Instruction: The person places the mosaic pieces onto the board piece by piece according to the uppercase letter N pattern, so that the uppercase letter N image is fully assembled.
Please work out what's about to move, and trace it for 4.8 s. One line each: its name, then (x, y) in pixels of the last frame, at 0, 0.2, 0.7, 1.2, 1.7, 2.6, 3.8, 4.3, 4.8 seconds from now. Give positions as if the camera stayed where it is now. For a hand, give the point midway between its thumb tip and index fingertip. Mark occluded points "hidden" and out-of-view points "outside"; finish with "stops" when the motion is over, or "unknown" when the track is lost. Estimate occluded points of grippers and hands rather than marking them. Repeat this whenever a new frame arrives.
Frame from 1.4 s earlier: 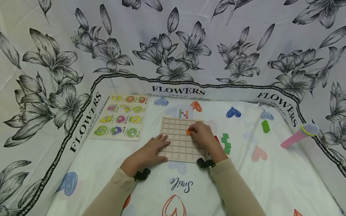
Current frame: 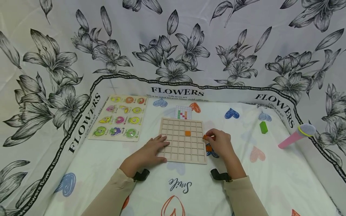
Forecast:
orange square tile: (205, 137) (192, 138) (187, 138) stops
orange square tile: (209, 148) (209, 148) (209, 148) (209, 148) (209, 148) (210, 146) (188, 142) stops
right hand: (202, 137) (190, 136) (184, 137) (184, 138) (199, 132) (206, 147) (185, 142) (184, 144) (197, 137)

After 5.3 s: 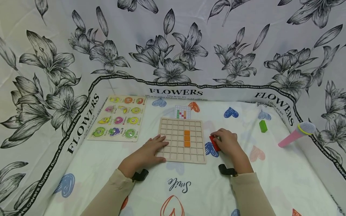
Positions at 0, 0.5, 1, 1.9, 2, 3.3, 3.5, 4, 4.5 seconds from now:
red square tile: (212, 138) (212, 136) (188, 147) (187, 150) stops
red square tile: (214, 143) (214, 143) (214, 143) (214, 143) (214, 143) (215, 142) (207, 133) (181, 141) (180, 143)
right hand: (209, 137) (209, 136) (185, 148) (184, 151) (184, 151) (212, 141) (204, 134) (178, 140) (176, 143)

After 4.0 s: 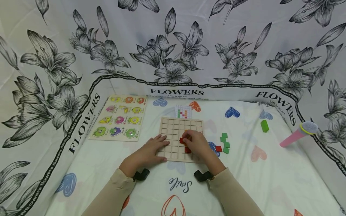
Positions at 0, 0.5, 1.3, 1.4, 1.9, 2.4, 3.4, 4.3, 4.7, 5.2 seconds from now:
red square tile: (219, 149) (219, 149) (219, 147) (219, 147) (219, 146) (219, 146) (175, 134) stops
right hand: (179, 140) (177, 143) (203, 139) (209, 141) (214, 149) (215, 148) (172, 134) (177, 134) (218, 131) (222, 134)

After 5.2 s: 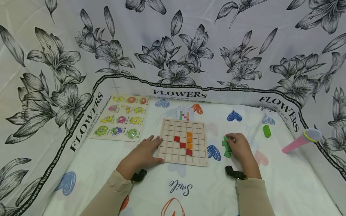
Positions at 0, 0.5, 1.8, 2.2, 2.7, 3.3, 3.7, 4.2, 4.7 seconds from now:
green square tile: (226, 139) (219, 135) (171, 133) stops
green square tile: (224, 143) (224, 143) (224, 143) (224, 143) (224, 143) (224, 143) (199, 135) (171, 136) (170, 139)
right hand: (224, 138) (216, 134) (167, 133) (176, 130) (220, 141) (221, 143) (196, 134) (168, 134) (166, 137)

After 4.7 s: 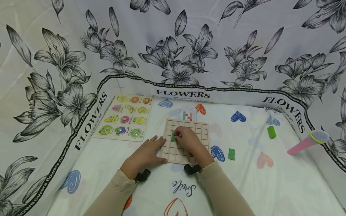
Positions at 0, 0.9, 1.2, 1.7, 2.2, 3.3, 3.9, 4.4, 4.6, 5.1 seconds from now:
green square tile: (232, 151) (232, 151) (232, 151) (232, 151) (227, 147) (172, 144) stops
right hand: (170, 137) (204, 140) (227, 150) (229, 153) (224, 147) (169, 144) (170, 143) (216, 145) (227, 157) (228, 155)

